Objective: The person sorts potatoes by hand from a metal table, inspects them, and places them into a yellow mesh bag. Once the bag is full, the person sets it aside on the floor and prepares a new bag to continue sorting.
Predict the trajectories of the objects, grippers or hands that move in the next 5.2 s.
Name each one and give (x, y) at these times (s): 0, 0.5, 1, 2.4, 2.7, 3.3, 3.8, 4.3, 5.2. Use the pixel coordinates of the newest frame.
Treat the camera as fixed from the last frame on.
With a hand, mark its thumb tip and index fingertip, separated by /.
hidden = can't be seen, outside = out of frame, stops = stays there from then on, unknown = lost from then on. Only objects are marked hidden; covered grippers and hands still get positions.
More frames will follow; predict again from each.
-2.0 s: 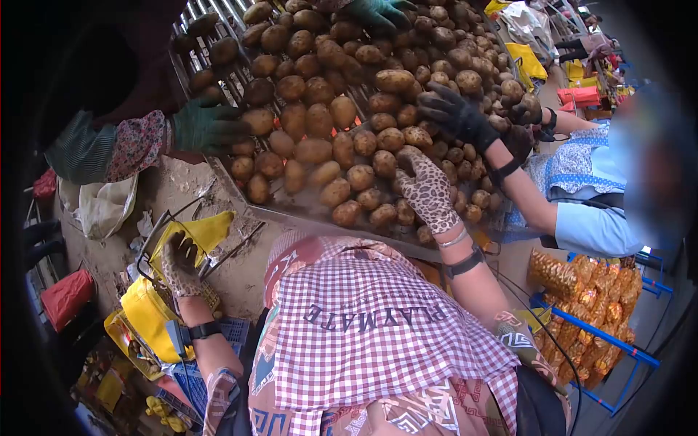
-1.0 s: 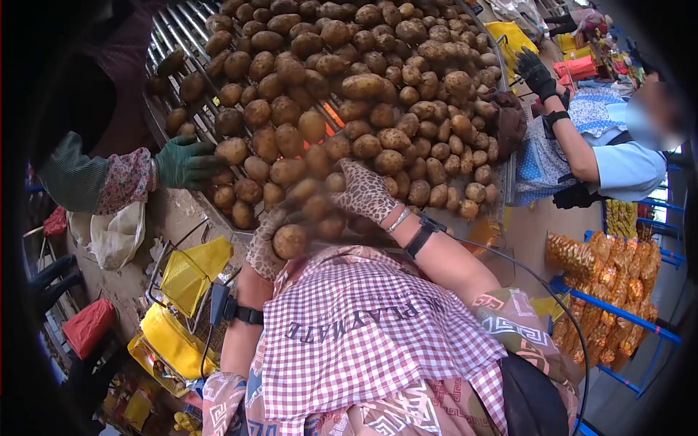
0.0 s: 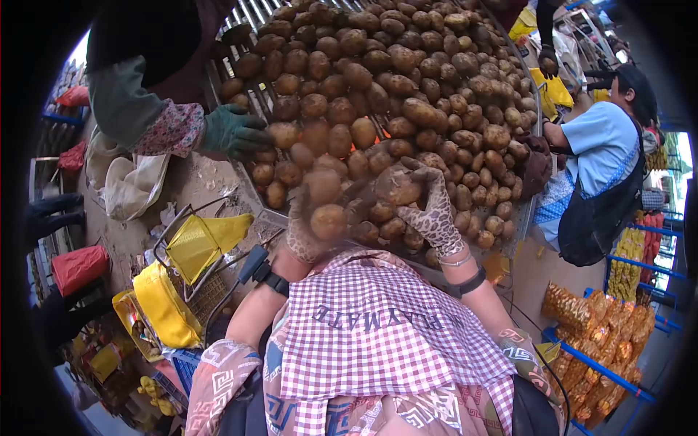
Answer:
round tan potato: (328, 222) (275, 252) (198, 263) hidden hidden hidden hidden hidden hidden
round tan potato: (323, 185) (259, 216) (183, 249) hidden hidden hidden hidden hidden hidden
muddy brown potato: (398, 187) (294, 219) (204, 246) hidden hidden hidden hidden hidden hidden
round brown potato: hidden hidden hidden (382, 214) (372, 202) (351, 216) (280, 245) (197, 254) hidden
oval tan potato: hidden hidden hidden (427, 113) (415, 137) (357, 178) (267, 210) (189, 240) hidden
round brown potato: hidden hidden hidden hidden hidden (404, 126) (305, 207) (204, 240) hidden
left hand: (296, 181)/(345, 174) (238, 222)/(273, 206) (174, 254)/(189, 240) (387, 183)/(400, 190) (376, 171)/(387, 163) (333, 174)/(372, 169) (242, 225)/(274, 191) (181, 248)/(191, 242) (288, 199)/(309, 195)
right hand: (395, 207)/(410, 176) (299, 235)/(292, 188) (344, 186)/(341, 172) (425, 126)/(439, 102) (418, 128)/(414, 123) (399, 139)/(403, 112) (365, 181)/(362, 160) (395, 153)/(399, 136) (339, 200)/(332, 170)

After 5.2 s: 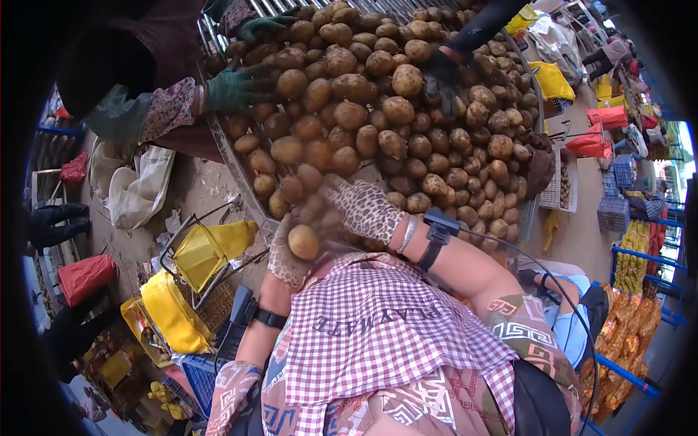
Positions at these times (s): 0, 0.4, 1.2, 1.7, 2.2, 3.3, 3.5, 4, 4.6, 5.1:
round golden potato: (303, 242) (308, 248) (311, 240) (312, 236) (267, 266) hidden hidden hidden hidden hidden
oval golden potato: hidden hidden (318, 206) (319, 201) (268, 234) hidden hidden hidden hidden hidden
large reddish-brown potato: hidden hidden (428, 125) (345, 192) (268, 218) hidden hidden hidden hidden hidden
large round potato: hidden hidden hidden hidden hidden hidden (364, 142) (354, 164) (348, 193) (340, 232)
long tan potato: hidden hidden hidden hidden hidden hidden hidden hidden (365, 172) (351, 198)
left hand: (285, 214)/(306, 210) (303, 220)/(314, 210) (311, 219)/(326, 197) (290, 198)/(321, 177) (239, 239)/(260, 221) (108, 206)/(112, 189) (157, 196)/(175, 185) (300, 174)/(324, 167) (341, 204)/(342, 170) (324, 199)/(353, 192)
right hand: (337, 213)/(329, 182) (336, 210)/(328, 183) (424, 130)/(436, 110) (340, 213)/(349, 165) (266, 232)/(262, 188) (289, 234)/(291, 210) (374, 194)/(381, 177) (367, 161)/(366, 151) (364, 188)/(371, 160) (381, 155)/(389, 127)

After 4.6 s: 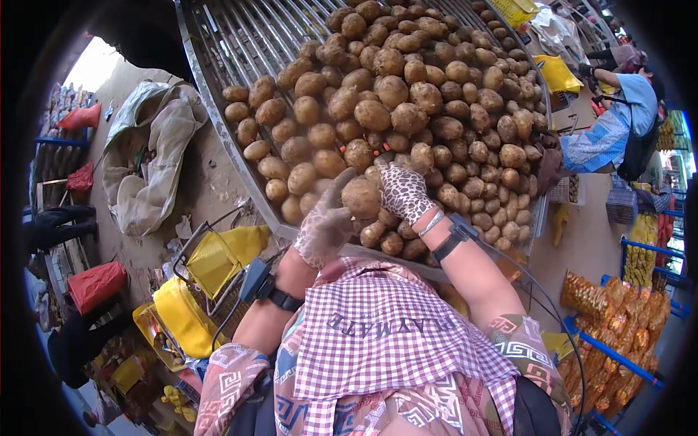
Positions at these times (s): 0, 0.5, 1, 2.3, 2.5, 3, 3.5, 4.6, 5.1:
large round potato: (361, 197) (354, 236) (332, 273) hidden hidden hidden hidden hidden hidden
long tan potato: (376, 174) (364, 202) (335, 245) hidden hidden hidden hidden hidden hidden
reddish-brown potato: hidden hidden hidden (325, 162) (328, 166) (320, 204) (298, 218) (287, 239) (282, 248)
large muddy potato: hidden hidden hidden hidden hidden (346, 163) (346, 163) (363, 155) (304, 191)
left hand: (355, 210)/(354, 175) (337, 204)/(366, 195) (296, 244)/(341, 228) (209, 269)/(230, 262) (246, 244)/(271, 235) (295, 221)/(306, 191) (304, 238)/(284, 200) (257, 221)/(292, 218) (262, 215)/(294, 206)
right hand: (376, 191)/(382, 163) (393, 158)/(399, 129) (412, 135)/(423, 105) (319, 174)/(336, 149) (328, 179)/(342, 148) (324, 221)/(328, 187) (303, 235)/(296, 195) (363, 164)/(375, 139) (328, 177)/(306, 170)

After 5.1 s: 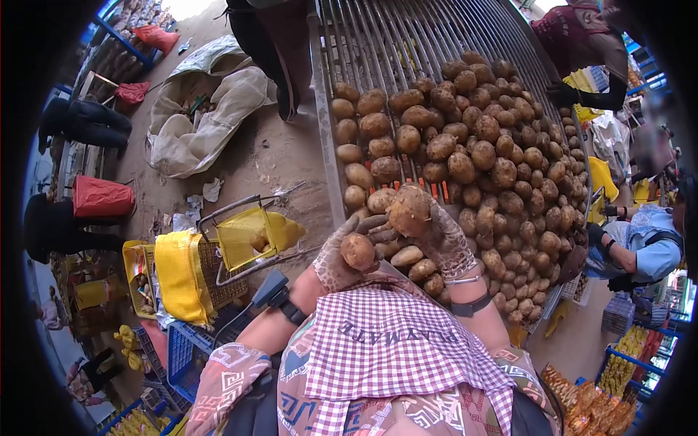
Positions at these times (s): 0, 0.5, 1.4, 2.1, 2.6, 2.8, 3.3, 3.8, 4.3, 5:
reddish-brown potato: (358, 252) (178, 116) hidden hidden hidden hidden hidden hidden hidden hidden
large muddy potato: (410, 210) (384, 210) (396, 234) (277, 274) (236, 249) hidden hidden hidden hidden hidden
oval brown potato: hidden hidden (430, 186) (276, 244) (235, 229) hidden hidden hidden hidden hidden
tan potato: hidden hidden hidden (470, 155) (243, 233) hidden hidden hidden hidden hidden
large tan potato: hidden hidden hidden hidden hidden hidden hidden (516, 177) (492, 187) (412, 201)
speckled tan potato: hidden hidden hidden hidden hidden hidden hidden hidden (526, 153) (484, 174)
left hand: (355, 214)/(382, 219) (183, 153)/(200, 137) (391, 203)/(411, 208) (249, 248)/(278, 233) (226, 236)/(231, 231) (224, 246)/(238, 243) (390, 243)/(399, 230) (501, 176)/(522, 176) (501, 183)/(496, 183) (395, 170)/(429, 180)
right hand: (436, 207)/(408, 192) (400, 213)/(394, 193) (431, 194)/(443, 167) (457, 157)/(465, 139) (240, 246)/(249, 222) (318, 236)/(325, 215) (430, 233)/(440, 213) (520, 227)/(531, 222) (522, 168)/(530, 158) (500, 196)/(486, 162)

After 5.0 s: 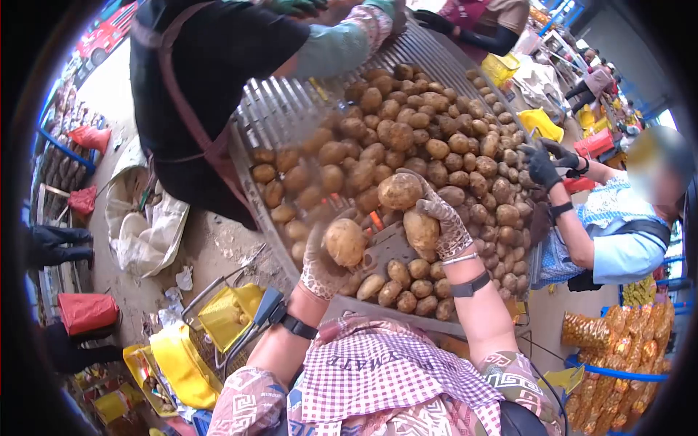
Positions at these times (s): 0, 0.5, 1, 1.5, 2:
large tan potato: (345, 242) (227, 337) hidden hidden hidden
oval golden potato: (421, 231) (243, 328) hidden hidden hidden
speckled tan potato: (399, 191) (222, 316) hidden hidden hidden
left hand: (317, 221)/(354, 215) (213, 330)/(221, 322) (216, 331)/(218, 337) (227, 315)/(236, 319) (222, 311)/(233, 316)
right hand: (420, 206)/(400, 178) (222, 312)/(224, 305) (293, 324)/(292, 324) (291, 373)/(290, 368) (269, 366)/(268, 356)

